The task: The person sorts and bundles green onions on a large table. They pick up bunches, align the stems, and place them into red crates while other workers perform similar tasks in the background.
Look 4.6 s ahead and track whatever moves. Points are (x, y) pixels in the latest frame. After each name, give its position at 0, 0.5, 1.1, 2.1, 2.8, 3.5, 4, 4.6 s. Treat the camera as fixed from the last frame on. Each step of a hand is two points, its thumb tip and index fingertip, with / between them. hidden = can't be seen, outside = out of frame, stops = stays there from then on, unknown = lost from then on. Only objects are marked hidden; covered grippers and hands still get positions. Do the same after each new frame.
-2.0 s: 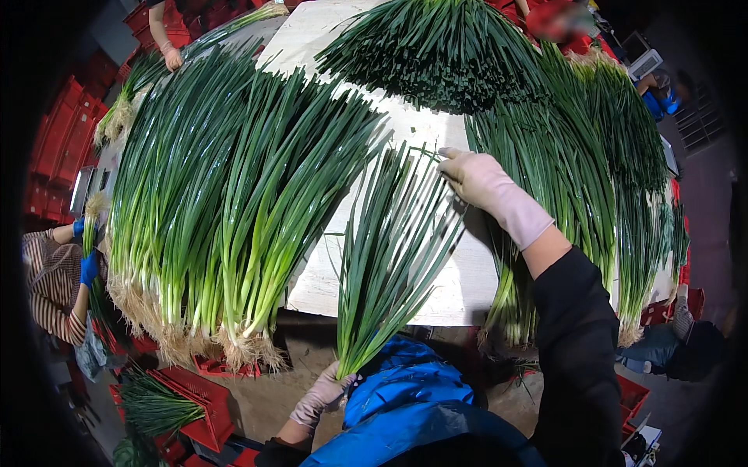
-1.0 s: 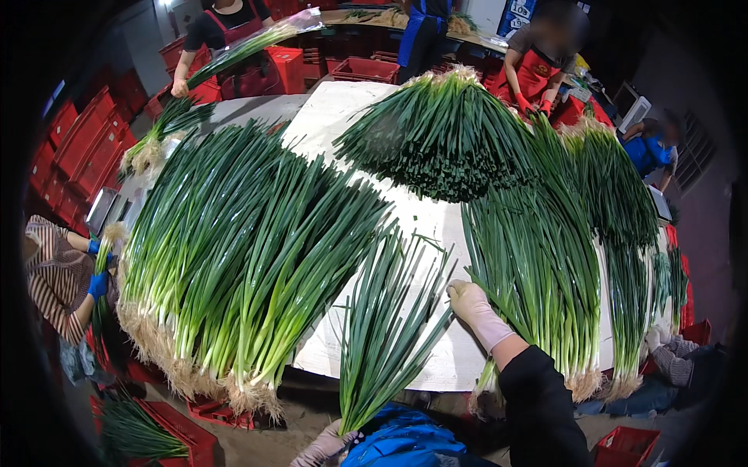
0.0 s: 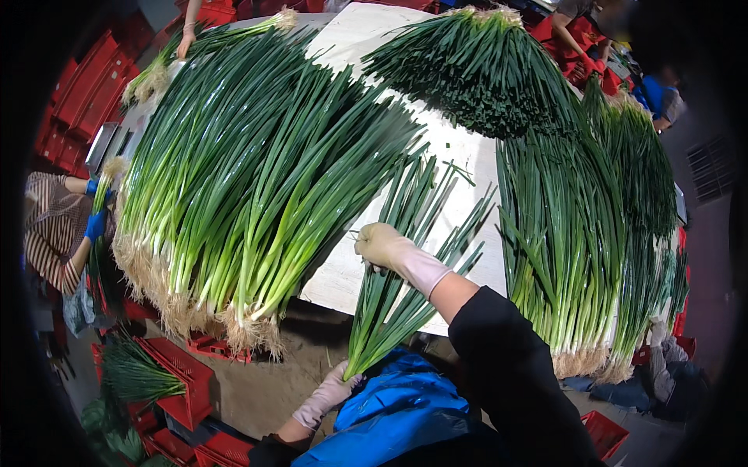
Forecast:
left hand: (362, 376)/(363, 366) (358, 378)/(361, 366) (352, 386)/(348, 370) (353, 389)/(347, 375) (352, 389)/(347, 371) (353, 387)/(347, 366) (342, 392)/(337, 362) (340, 410)/(328, 368)
right hand: (357, 251)/(360, 246) (415, 324)/(428, 336) (394, 355)/(400, 361) (393, 237)/(403, 241) (408, 228)/(405, 242) (401, 342)/(397, 345) (395, 329)/(375, 325) (395, 302)/(373, 295)

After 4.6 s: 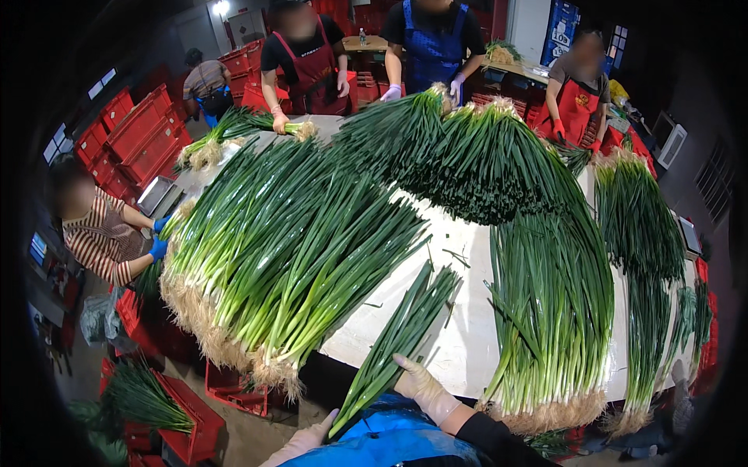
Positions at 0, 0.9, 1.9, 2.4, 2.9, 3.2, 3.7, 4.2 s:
small bunch of green onions: (394, 348) (401, 330) (401, 333) (398, 340) stops
left hand: (339, 446)/(335, 412) (361, 425)/(357, 401) (354, 413)/(352, 393) (353, 417)/(349, 396) (356, 420)/(350, 398) (354, 419)/(350, 398) (348, 423)/(344, 404) (347, 424)/(342, 403)
right hand: (395, 358)/(379, 354) (396, 352)/(383, 343) (435, 295)/(445, 281) (397, 287)/(387, 287) (390, 284)/(378, 284) (407, 278)/(404, 274) (442, 246)/(436, 247) (420, 270)/(415, 274)

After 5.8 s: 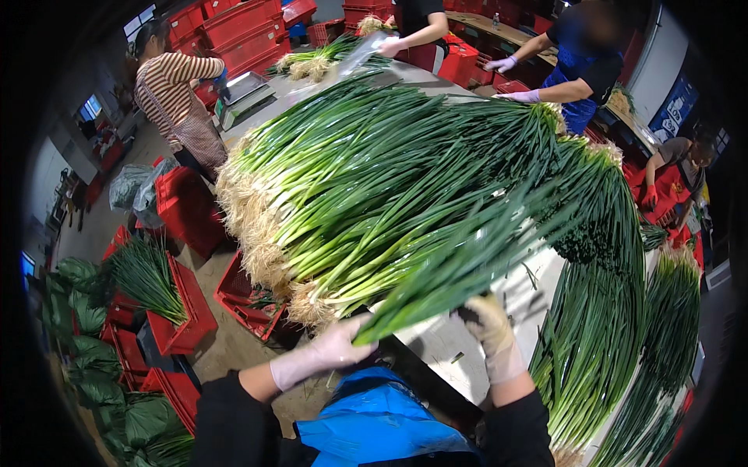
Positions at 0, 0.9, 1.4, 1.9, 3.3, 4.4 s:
small bunch of green onions: (450, 274) (417, 237) stops
left hand: (378, 344)/(382, 316) (366, 253)/(355, 231) (352, 247)/(342, 220) (353, 263)/(352, 232) (357, 279)/(360, 242) (339, 269)/(329, 254)
right hand: (462, 300)/(457, 289) (458, 332)/(453, 331) (495, 308)/(509, 295) (451, 322)/(466, 297) (410, 251)/(424, 252) (390, 266)/(396, 261)

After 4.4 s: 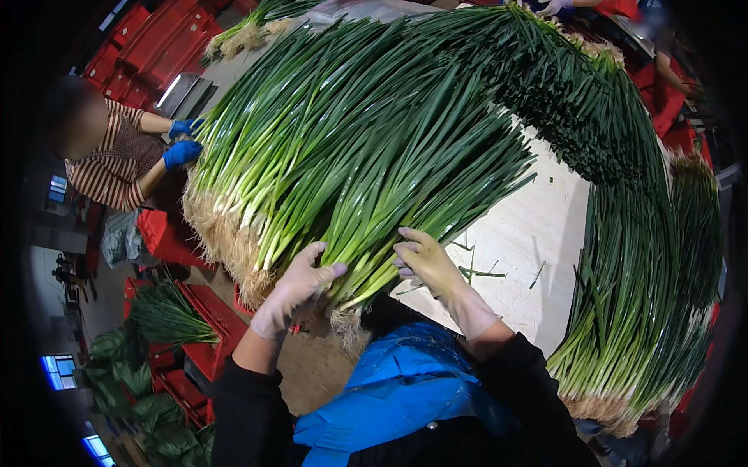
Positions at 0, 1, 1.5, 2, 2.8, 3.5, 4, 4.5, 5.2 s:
large bunch of green onions: hidden hidden hidden hidden hidden (643, 348) (649, 342) (662, 352) (632, 311)
left hand: (341, 266)/(325, 247) (364, 278)/(354, 244) (349, 262)/(334, 223) (428, 324)/(437, 296) (426, 375)/(436, 355) (583, 379)/(594, 359) (623, 374)/(610, 344) (643, 365)/(629, 368) (587, 361)/(581, 328)
right hand: (398, 248)/(402, 233) (408, 267)/(407, 267) (434, 270)/(441, 256) (448, 321)/(454, 293) (476, 356)/(477, 341) (611, 420)/(626, 412) (624, 379)/(637, 369) (640, 379)/(637, 368) (562, 356)/(599, 334)

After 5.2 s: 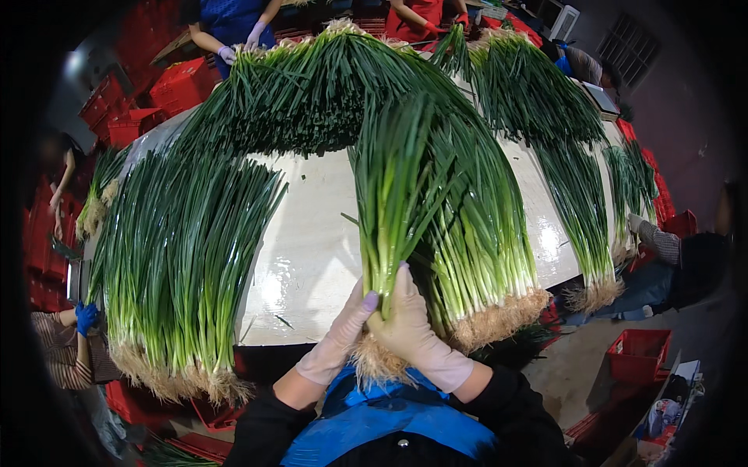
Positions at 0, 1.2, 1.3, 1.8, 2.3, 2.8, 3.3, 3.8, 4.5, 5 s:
large bunch of green onions: (392, 216) (313, 248) (306, 252) (317, 250) stops
thin green onion: hidden hidden hidden hidden (258, 283) (262, 301) (250, 291) stops
left hand: (372, 296)/(381, 269) (309, 322)/(310, 311) (306, 324)/(308, 314) (292, 323)/(307, 314) (299, 337)/(298, 322) (287, 337)/(295, 324) (301, 352)/(290, 331) (298, 354)/(288, 332) (306, 354)/(306, 339) (308, 356)/(309, 341)
right hand: (371, 307)/(398, 261) (344, 313)/(350, 297) (325, 327)/(332, 313) (322, 319)/(316, 312) (305, 331)/(319, 307) (296, 317)/(292, 313) (293, 325)/(288, 317) (288, 311)/(289, 303) (293, 290)/(293, 284) (284, 286)/(292, 293)

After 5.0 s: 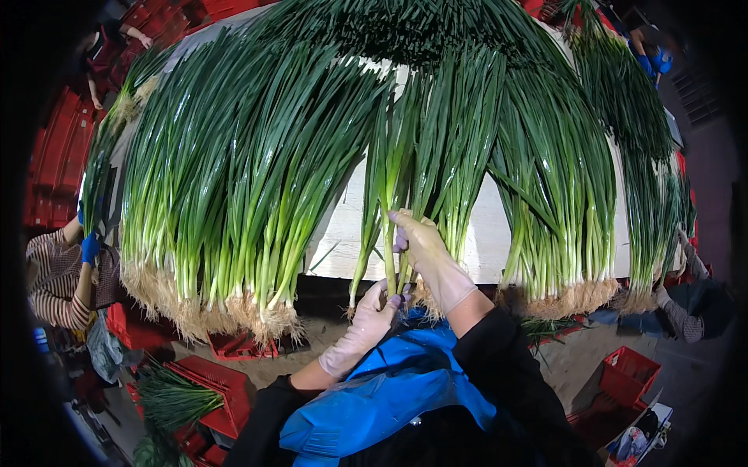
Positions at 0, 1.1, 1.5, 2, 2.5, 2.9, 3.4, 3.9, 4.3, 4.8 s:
thick green onion: (389, 193) (374, 188) (370, 183) (383, 187) (383, 197) (377, 197) (377, 192) (382, 185) (385, 175) (378, 180)
long-leaved green onion: (418, 204) (499, 265) (554, 296) (517, 249) (446, 221) (447, 232) (454, 229) (451, 233) (446, 227) (525, 298)
green onion with white stem: hidden (420, 202) (420, 202) (409, 205) (410, 203) (404, 209) (404, 205) (410, 206) hidden hidden
left hand: (397, 296)/(400, 279) (384, 253)/(391, 259) (389, 251)/(380, 256) (406, 275)/(400, 259) (402, 281)/(402, 265) (401, 281)/(398, 264) (394, 273)/(395, 260) (400, 272)/(402, 261) (404, 266)/(407, 258) (399, 250)/(403, 250)
right hand: (390, 211)/(395, 221) (463, 271)/(448, 260) (534, 294)/(512, 279) (488, 253)/(473, 240) (424, 241)/(425, 230) (425, 243)/(430, 236) (431, 241)/(435, 233) (429, 244)/(421, 233) (428, 251)/(418, 237) (500, 304)/(492, 283)

